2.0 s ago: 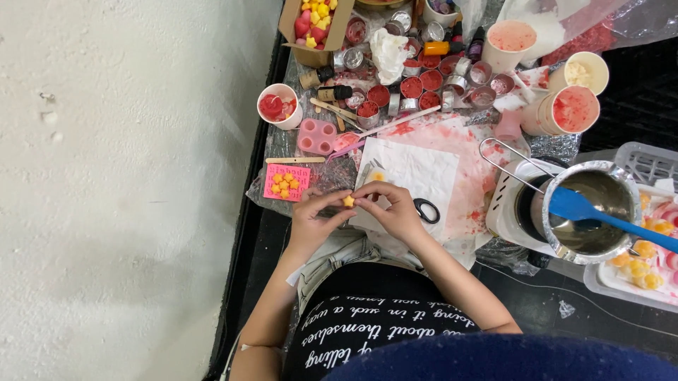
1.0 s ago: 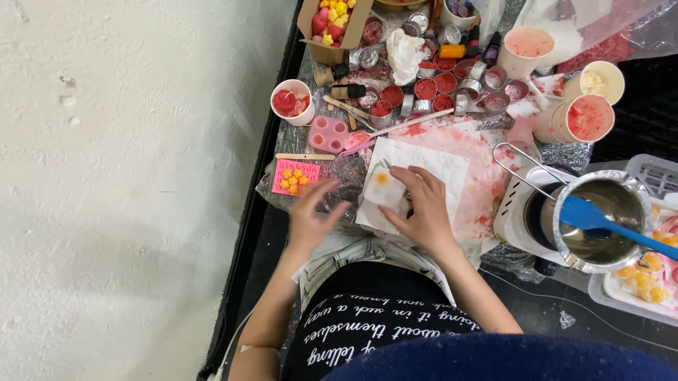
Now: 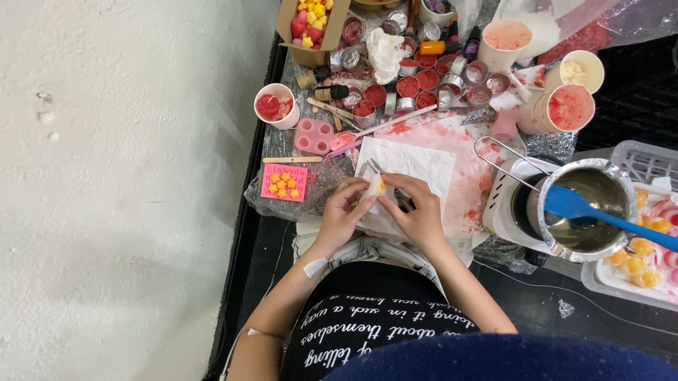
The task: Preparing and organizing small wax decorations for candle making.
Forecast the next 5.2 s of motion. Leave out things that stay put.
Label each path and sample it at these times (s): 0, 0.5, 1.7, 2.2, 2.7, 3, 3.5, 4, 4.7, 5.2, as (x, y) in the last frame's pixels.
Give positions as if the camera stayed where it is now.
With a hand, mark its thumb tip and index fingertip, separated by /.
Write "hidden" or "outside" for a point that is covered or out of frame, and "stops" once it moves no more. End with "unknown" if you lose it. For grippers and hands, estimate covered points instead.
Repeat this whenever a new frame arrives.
white silicone star mold: (377, 192) (382, 197) (386, 199) (388, 206) stops
left hand: (372, 201)/(373, 189) (369, 197)/(372, 186) (385, 204)/(384, 191) (385, 209)/(383, 196) (383, 211)/(382, 199) (384, 211)/(382, 198) (383, 211)/(381, 198) (381, 212)/(379, 199) (377, 203)/(377, 187) (390, 211)/(384, 183)
right hand: (381, 198)/(387, 177) (395, 190)/(398, 172) (398, 195)/(403, 185) (392, 199)/(393, 186) (390, 204)/(388, 193) (391, 204)/(388, 193) (392, 202)/(387, 194) (388, 206)/(385, 197) (400, 194)/(393, 187) (404, 194)/(397, 185)

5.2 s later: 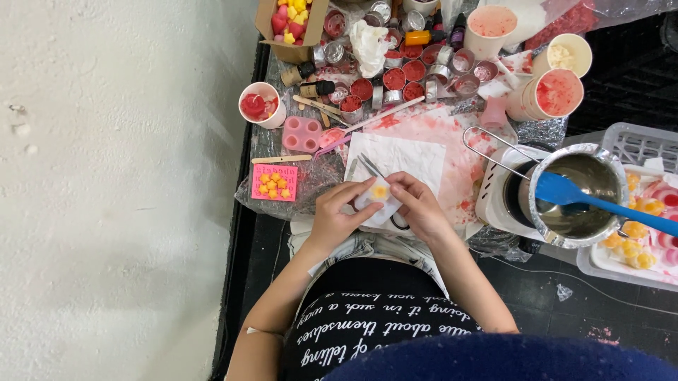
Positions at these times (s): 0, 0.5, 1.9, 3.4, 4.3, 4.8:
left hand: (380, 206)/(373, 178) (373, 195)/(373, 176) (362, 190)/(371, 188) (378, 197)/(377, 177) stops

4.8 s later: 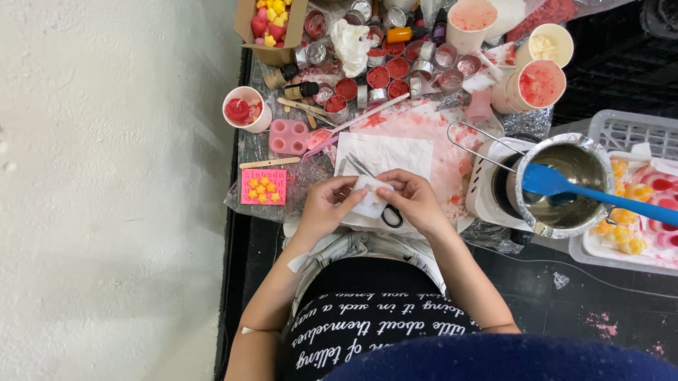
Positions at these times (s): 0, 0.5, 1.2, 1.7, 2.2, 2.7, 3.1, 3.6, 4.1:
white silicone star mold: (371, 197) (375, 183) (370, 190) (369, 192) (370, 193) stops
right hand: (380, 192)/(376, 181) (385, 191)/(392, 180) (390, 183)/(396, 163) (382, 191)/(379, 182) (382, 193)/(379, 183) (393, 183)/(381, 185) (385, 188)/(378, 190) (384, 186)/(376, 190) (379, 195)/(377, 191)

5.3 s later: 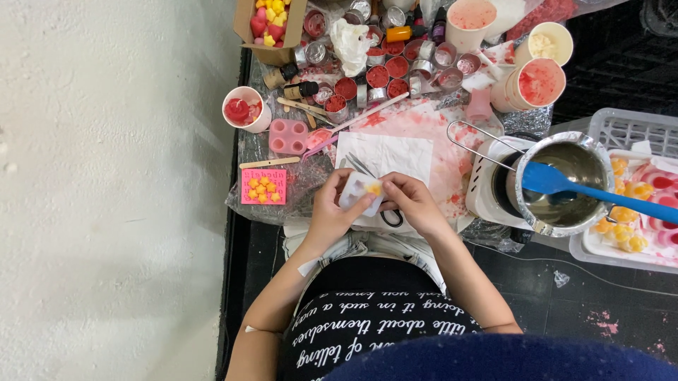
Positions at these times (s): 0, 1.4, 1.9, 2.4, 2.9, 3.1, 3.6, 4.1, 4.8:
white silicone star mold: (362, 194) (361, 191) (359, 179) (356, 176) (355, 175) (355, 175) (333, 186) (284, 197) (299, 207)
left hand: (371, 198)/(358, 177) (363, 198)/(353, 175) (346, 186)/(347, 162) (350, 192)/(343, 157) (350, 195)/(338, 155) (353, 196)/(337, 156) (341, 203)/(329, 168) (295, 213)/(276, 175) (263, 201)/(238, 175)
right hand: (388, 184)/(376, 188) (381, 194)/(374, 180) (373, 196)/(373, 183) (376, 192)/(388, 167) (362, 205)/(367, 187) (364, 197)/(368, 186) (351, 205)/(351, 194) (337, 215)/(326, 210) (363, 190)/(351, 185)

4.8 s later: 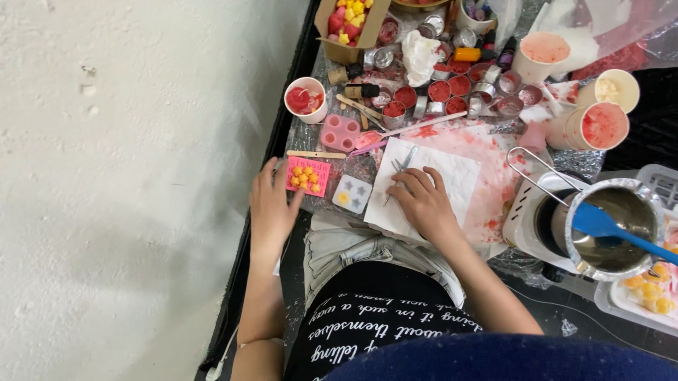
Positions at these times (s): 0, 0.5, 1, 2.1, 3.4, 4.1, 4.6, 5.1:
bunch of yellow wax stars: (304, 177) (304, 177) (304, 177) (296, 174) (355, 168) stops
left hand: (303, 190)/(285, 159) (294, 186)/(287, 162) (294, 183)/(288, 167) (299, 180)/(290, 164) (311, 191)/(298, 169) (301, 181)/(298, 172) (347, 170)/(344, 152) (309, 199)/(302, 173)
right hand: (401, 197)/(392, 190) (337, 184)/(328, 172) (318, 188)/(310, 170) (320, 166)/(320, 158) (370, 145)/(344, 149) (370, 146)/(344, 147) stops

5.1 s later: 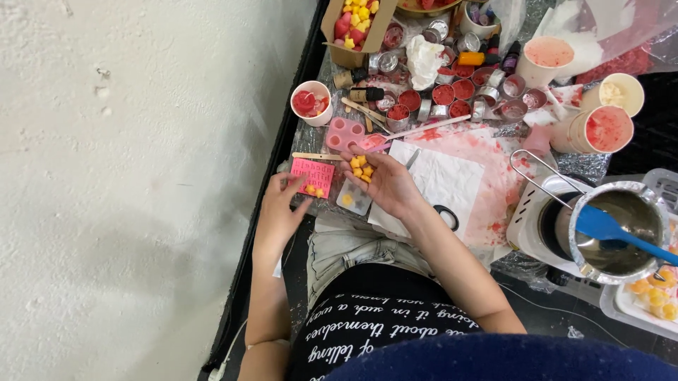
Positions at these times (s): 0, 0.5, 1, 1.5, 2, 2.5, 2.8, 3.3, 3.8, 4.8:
yellow wax star: (319, 193) (319, 193) (319, 191) (318, 190) (333, 183) (374, 192) (378, 192) (401, 141) (388, 25) hidden
yellow wax star: (310, 189) (312, 176) (364, 181) (364, 180) (363, 181) (362, 180) (363, 178) (387, 128) (374, 14) hidden
bunch of yellow wax stars: (361, 168) (358, 172) (361, 170) (359, 171) (359, 172) (362, 176) (363, 174) (388, 118) outside (356, 1)
left hand: (311, 201)/(304, 175) (313, 184)/(305, 173) (353, 189)/(345, 165) (319, 198)/(315, 185) (334, 192)/(326, 179) (372, 201)/(371, 185) (379, 206)/(377, 182) (346, 174)/(334, 147) (330, 135)/(319, 108) (320, 116)/(311, 95)
right hand: (374, 151)/(351, 148) (373, 154)/(347, 151) (381, 148)/(350, 148) (372, 164)/(346, 150) (372, 163)/(346, 150) (376, 155)/(343, 155) (390, 148)/(347, 152) (412, 95)/(383, 94) outside outside

